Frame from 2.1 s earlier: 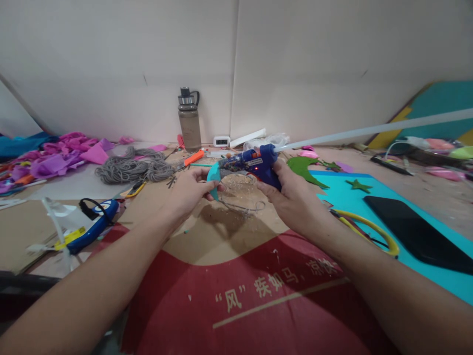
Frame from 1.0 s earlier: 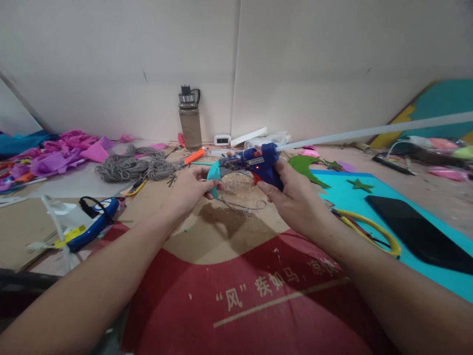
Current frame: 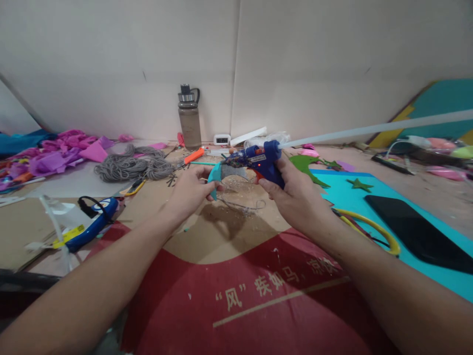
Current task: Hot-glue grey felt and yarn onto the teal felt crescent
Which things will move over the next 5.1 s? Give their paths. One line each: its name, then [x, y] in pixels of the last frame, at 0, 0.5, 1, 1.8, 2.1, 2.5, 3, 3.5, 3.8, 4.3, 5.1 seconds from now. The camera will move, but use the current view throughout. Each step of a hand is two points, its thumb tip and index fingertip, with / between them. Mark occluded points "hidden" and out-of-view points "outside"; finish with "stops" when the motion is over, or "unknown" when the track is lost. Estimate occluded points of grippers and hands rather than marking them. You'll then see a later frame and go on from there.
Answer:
teal and grey felt crescents: [216, 175] [217, 175] [217, 175] [218, 175] [218, 175] [218, 175] [212, 172] [211, 166] stops
left hand: [221, 184]/[225, 177] [221, 185]/[225, 179] [221, 186]/[226, 177] [221, 185]/[226, 177] [220, 184]/[224, 177] [220, 186]/[225, 177] [206, 179]/[212, 172] [201, 171]/[208, 169] [199, 169]/[210, 166] [198, 169]/[209, 165] [201, 170]/[211, 168]
right hand: [263, 178]/[260, 156] [263, 177]/[259, 158] [263, 177]/[260, 155] [263, 176]/[261, 159] [264, 178]/[262, 158] [264, 176]/[262, 158] [263, 177]/[259, 155] [264, 177]/[259, 164] [267, 179]/[262, 166] stops

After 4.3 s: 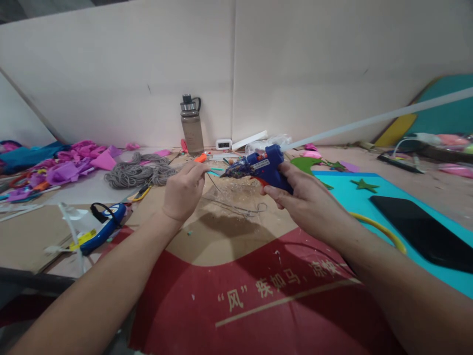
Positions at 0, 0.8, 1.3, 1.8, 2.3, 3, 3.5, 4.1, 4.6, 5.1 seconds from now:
blue hot glue gun: [266, 166] [266, 167] [268, 166] [268, 166] [268, 166] [266, 166] [265, 173] [253, 181] [257, 179] hidden
left hand: [200, 174]/[211, 170] [203, 175]/[213, 173] [204, 176]/[213, 174] [203, 175]/[212, 172] [198, 175]/[208, 171] [220, 188]/[220, 185] [211, 179]/[211, 173] [210, 176]/[210, 169] [215, 178]/[215, 172] [220, 185]/[220, 183]
right hand: [264, 185]/[263, 174] [266, 186]/[263, 174] [266, 184]/[264, 174] [266, 185]/[264, 171] [266, 185]/[266, 179] [262, 183]/[261, 174] [260, 179]/[265, 179] [257, 173]/[262, 180] [220, 189]/[218, 184] [230, 186]/[224, 190]

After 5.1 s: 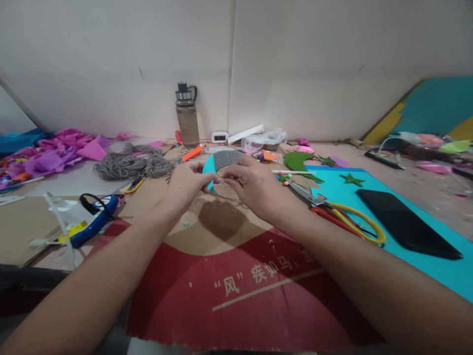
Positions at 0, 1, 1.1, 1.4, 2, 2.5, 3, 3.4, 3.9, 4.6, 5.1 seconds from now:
teal and grey felt crescents: [213, 166] [224, 177] [225, 177] [226, 179] [229, 178] [231, 180] [232, 183] stops
grey yarn strand: [233, 200] [248, 201] [248, 200] [251, 200] [253, 199] [256, 202] [258, 206] [257, 206] stops
left hand: [217, 177]/[217, 175] [229, 186]/[231, 177] [228, 188]/[231, 178] [228, 191]/[229, 184] [230, 183]/[228, 185] [232, 186]/[227, 189] [233, 186]/[230, 190] [233, 186]/[227, 191] [233, 190]/[228, 193] [235, 178]/[229, 188] [235, 183]/[230, 186]
right hand: [227, 177]/[221, 181] [236, 166]/[235, 165] [236, 166]/[236, 166] [235, 167]/[237, 169] [237, 166]/[237, 170] [236, 166]/[238, 172] [236, 168]/[239, 174] [236, 169]/[240, 175] [235, 171]/[239, 176] [237, 169]/[240, 174] [236, 172]/[238, 176]

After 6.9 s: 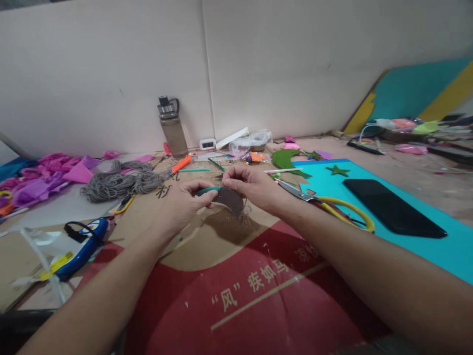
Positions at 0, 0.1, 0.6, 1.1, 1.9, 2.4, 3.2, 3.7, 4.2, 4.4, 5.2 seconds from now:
left hand: [217, 192]/[216, 196] [217, 191]/[216, 195] [219, 192]/[219, 194] [217, 192]/[218, 191] [215, 187]/[214, 189] [215, 185]/[214, 186] [223, 193]/[221, 193] [223, 190]/[222, 191] [226, 192]/[221, 196] [225, 193]/[221, 196] [223, 198]/[218, 200]
right hand: [222, 182]/[226, 186] [223, 182]/[226, 185] [222, 184]/[227, 188] [223, 185]/[229, 189] [229, 174]/[228, 176] [221, 185]/[219, 181] [224, 180]/[227, 182] [225, 179]/[227, 183] [222, 186]/[228, 189] stops

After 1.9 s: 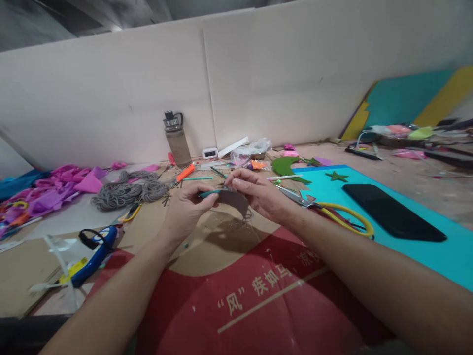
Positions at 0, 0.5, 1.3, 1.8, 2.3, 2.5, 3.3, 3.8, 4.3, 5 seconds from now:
teal and grey felt crescents: [221, 194] [220, 193] [222, 195] [224, 194] [223, 199] [222, 199] [222, 201] [221, 207] [222, 201] [223, 200]
grey yarn strand: [248, 216] [248, 219] [252, 222] [254, 221] [253, 224] [253, 224] [250, 224] [251, 226] [250, 225] [254, 227]
left hand: [219, 195]/[219, 196] [219, 193]/[219, 194] [227, 200]/[225, 200] [227, 197]/[226, 199] [229, 199]/[225, 203] [229, 200]/[225, 203] [227, 205]/[222, 207] [228, 196]/[225, 207] [227, 201]/[225, 203] [229, 199]/[226, 203]
right hand: [232, 183]/[231, 185] [225, 192]/[223, 189] [228, 188]/[230, 190] [229, 187]/[230, 190] [226, 193]/[231, 196] [226, 193]/[231, 197] [226, 195]/[229, 199] [226, 198]/[227, 201] [227, 194]/[230, 198] [226, 191]/[227, 194]

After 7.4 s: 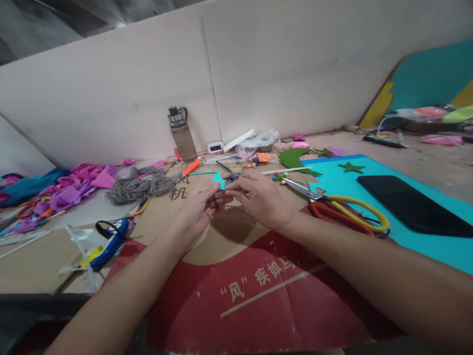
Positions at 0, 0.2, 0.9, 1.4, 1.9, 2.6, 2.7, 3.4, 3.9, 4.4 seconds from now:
teal and grey felt crescents: [220, 183] [220, 186] [211, 183] [202, 180] [171, 164] [183, 178] [188, 187] [194, 170] [202, 177] [203, 177]
grey yarn strand: hidden hidden [228, 205] [212, 199] hidden hidden hidden [216, 204] [214, 198] [242, 216]
left hand: [220, 182]/[225, 189] [220, 186]/[222, 189] [219, 188]/[217, 188] [204, 185]/[202, 186] [171, 171]/[169, 173] [183, 183]/[181, 181] [185, 195]/[184, 188] [195, 175]/[192, 174] [204, 181]/[201, 180] [204, 181]/[201, 180]
right hand: [229, 189]/[229, 194] [227, 193]/[227, 196] [227, 197]/[223, 191] [236, 190]/[233, 191] [242, 181]/[244, 188] [236, 186]/[237, 190] [239, 186]/[239, 182] [236, 206]/[232, 206] [225, 205]/[225, 212] [253, 211]/[256, 214]

